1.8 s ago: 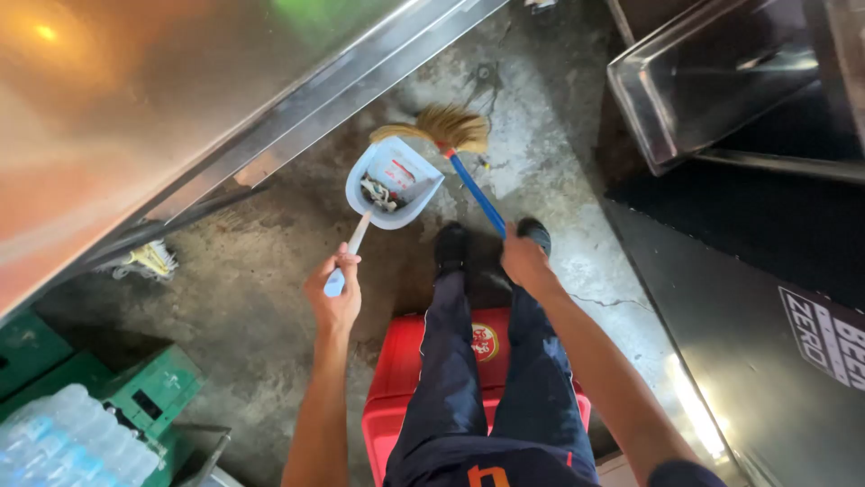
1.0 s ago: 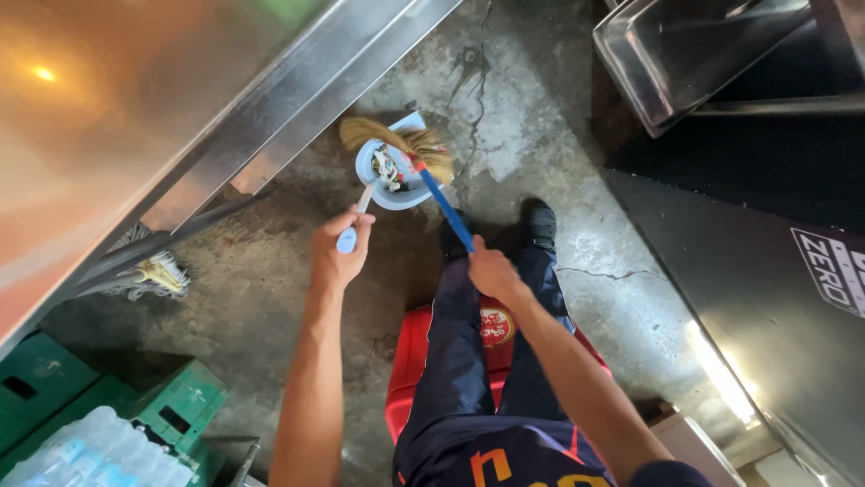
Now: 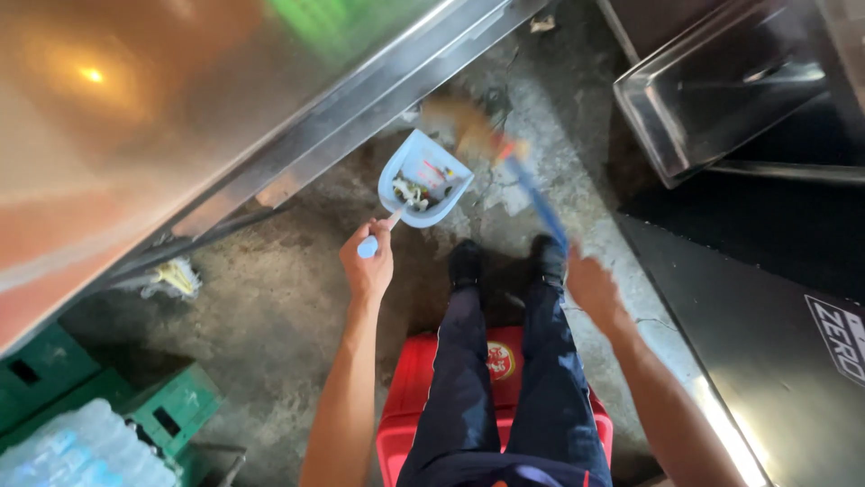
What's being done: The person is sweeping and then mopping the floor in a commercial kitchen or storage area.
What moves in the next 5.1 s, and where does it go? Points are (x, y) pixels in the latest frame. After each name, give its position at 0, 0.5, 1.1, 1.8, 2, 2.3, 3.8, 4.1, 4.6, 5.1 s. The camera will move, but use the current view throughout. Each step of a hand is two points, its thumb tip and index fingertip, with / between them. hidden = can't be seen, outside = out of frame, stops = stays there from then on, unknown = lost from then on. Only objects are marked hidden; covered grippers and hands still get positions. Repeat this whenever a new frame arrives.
light blue long-handled dustpan: (422, 183) (377, 189) (342, 240) (325, 257) (344, 260) (338, 257) (351, 247) (353, 250) (345, 236) (298, 274)
straw broom with blue handle: (510, 156) (464, 96) (463, 125) (393, 231) (483, 170) (439, 197) (534, 142) (418, 199) (432, 164) (399, 152)
left hand: (382, 222)/(384, 227) (335, 257)/(345, 258) (296, 313)/(308, 316) (296, 322)/(306, 325) (296, 338)/(304, 339) (309, 333)/(315, 334) (304, 335)/(308, 328) (309, 328)/(312, 321) (273, 377)/(274, 368) (245, 397)/(249, 391)
right hand: (566, 264)/(572, 238) (496, 181)/(503, 155) (508, 226)/(515, 196) (490, 279)/(477, 257) (551, 289)/(551, 259) (480, 267)/(486, 259) (546, 206)/(556, 182) (467, 262)/(467, 240) (549, 246)/(548, 221) (460, 217)/(461, 198)

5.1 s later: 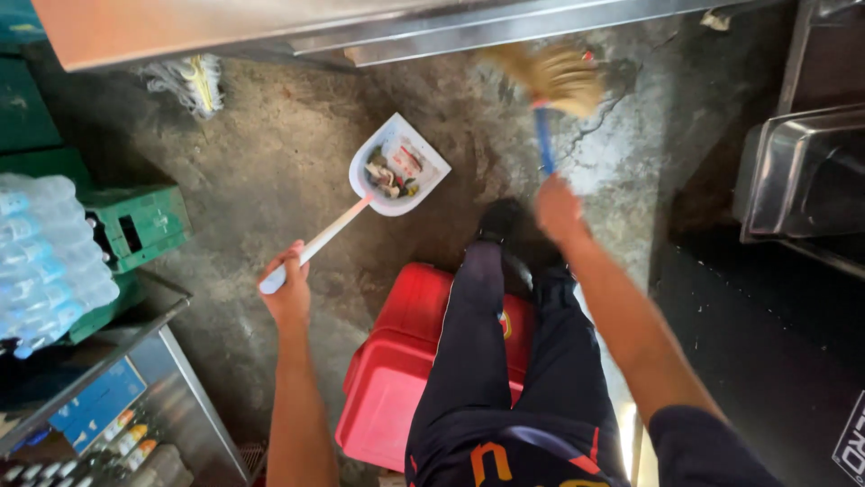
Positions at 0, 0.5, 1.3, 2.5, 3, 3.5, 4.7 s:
light blue long-handled dustpan: (396, 169) (407, 161) (426, 159) (443, 175) (406, 177) (369, 195) (492, 166)
straw broom with blue handle: (541, 110) (653, 151) (636, 145) (563, 177) (499, 141) (419, 183) (577, 256)
left hand: (293, 254)/(298, 249) (321, 229)/(327, 225) (359, 201)/(361, 202) (366, 209)/(367, 211) (282, 252)/(289, 249) (283, 240)/(288, 237) (308, 214)/(315, 206)
right hand: (559, 203)/(569, 187) (651, 292)/(674, 272) (632, 264)/(653, 239) (564, 263)/(572, 255) (554, 263)/(561, 236) (467, 261)/(470, 245) outside

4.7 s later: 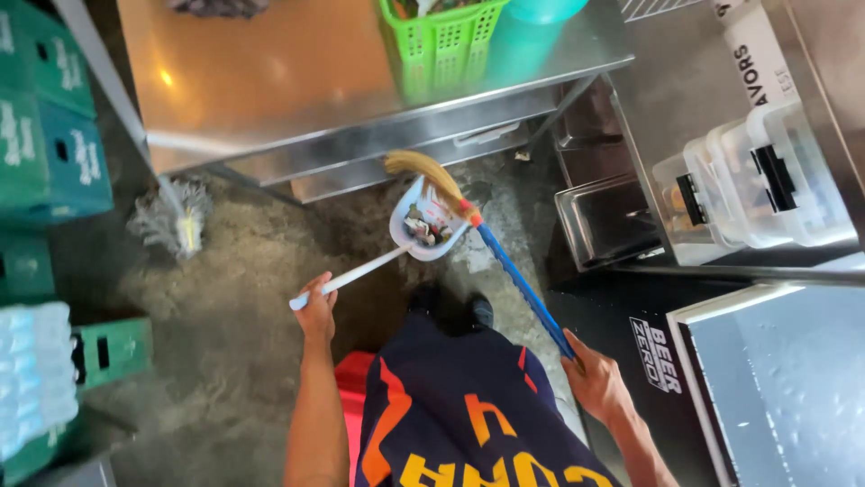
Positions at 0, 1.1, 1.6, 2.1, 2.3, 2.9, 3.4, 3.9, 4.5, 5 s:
light blue long-handled dustpan: (426, 223) (325, 288) (313, 317) (332, 310) (331, 306) (273, 328) (153, 318) (146, 264) (113, 247) (91, 241)
straw broom with blue handle: (476, 221) (492, 235) (379, 258) (349, 308) (333, 287) (193, 290) (64, 272) (123, 230) (88, 245) (45, 257)
left hand: (322, 282)/(325, 278) (221, 413)/(221, 411) (216, 391)/(222, 393) (242, 408)/(250, 407) (235, 443)/(246, 436) outside outside outside outside outside
right hand: (565, 362)/(570, 331) (527, 295)/(534, 294) (415, 302)/(420, 298) (428, 392)/(422, 366) (428, 386)/(424, 359) (274, 366)/(259, 339) (76, 338)/(82, 334) (87, 318)/(101, 314) (8, 311)/(25, 303) outside

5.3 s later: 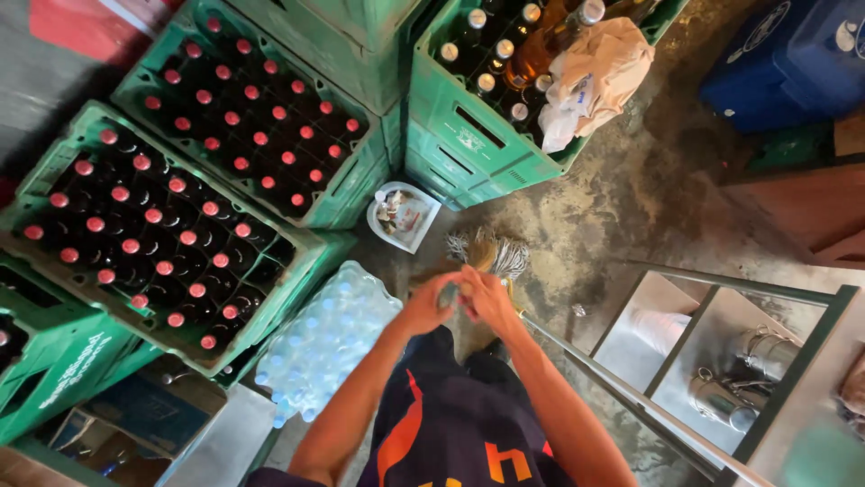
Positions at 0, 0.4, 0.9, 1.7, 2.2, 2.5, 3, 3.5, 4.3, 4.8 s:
straw broom with blue handle: (459, 288) (427, 229) (428, 211) stops
gray string mop with metal handle: (497, 256) (497, 256) (497, 256) (568, 311) (603, 340) (652, 437) outside outside outside outside
left hand: (452, 295)/(454, 269) (421, 218)/(416, 213) (419, 198)/(412, 195) (548, 315)/(552, 311) (646, 483)/(632, 459) outside outside outside outside outside
right hand: (467, 269)/(455, 283) (457, 258)/(464, 247) (568, 422)/(557, 436) (824, 448)/(798, 440) outside outside outside outside outside outside

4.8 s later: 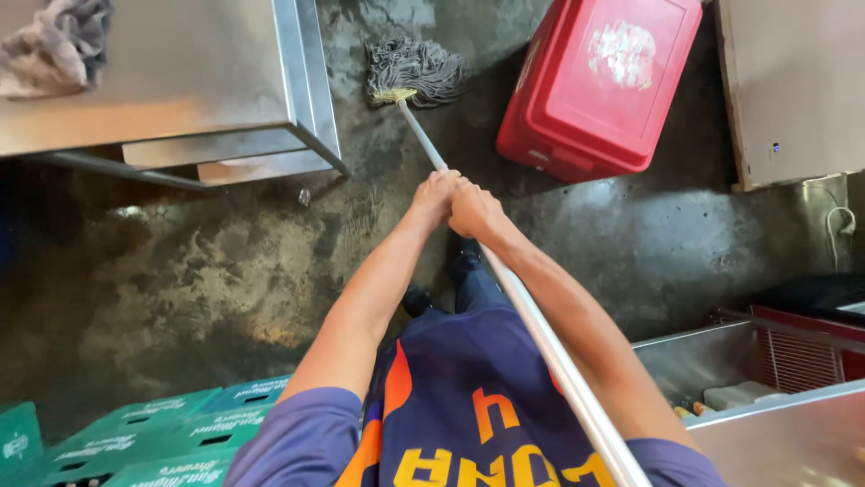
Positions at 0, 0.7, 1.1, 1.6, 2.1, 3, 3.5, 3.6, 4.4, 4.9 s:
gray string mop with metal handle: (409, 74) outside outside outside outside outside (382, 42) (379, 64) (357, 151) (411, 93)
left hand: (459, 192)/(460, 191) (442, 91)/(445, 85) (437, 57)/(444, 41) outside outside (474, 83)/(468, 82) (462, 150)/(458, 155) (467, 173)/(463, 178) (365, 3)/(366, 15) (326, 36)/(328, 58)
right hand: (455, 218)/(459, 200) (440, 96)/(448, 86) (436, 44)/(445, 35) outside outside (470, 110)/(475, 109) (463, 180)/(465, 184) (463, 192)/(465, 196) outside (268, 17)/(273, 10)

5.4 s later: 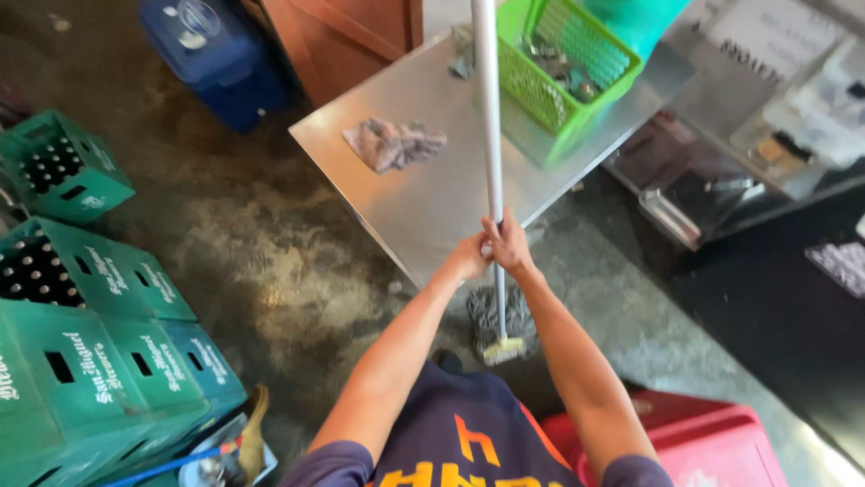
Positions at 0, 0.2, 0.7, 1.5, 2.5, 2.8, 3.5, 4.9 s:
gray string mop with metal handle: (501, 327) (519, 309) (571, 320) (544, 361) (396, 324) hidden hidden hidden
left hand: (498, 255)/(493, 238) (520, 257)/(524, 246) (574, 222)/(575, 219) (489, 236)/(482, 235) (245, 247)/(250, 238) (218, 202)/(222, 196) (219, 27)/(217, 22) outside
right hand: (484, 218)/(495, 217) (513, 202)/(519, 225) (557, 150)/(566, 176) (475, 212)/(493, 206) (236, 181)/(250, 160) (211, 152)/(226, 132) (268, 22)/(284, 14) outside

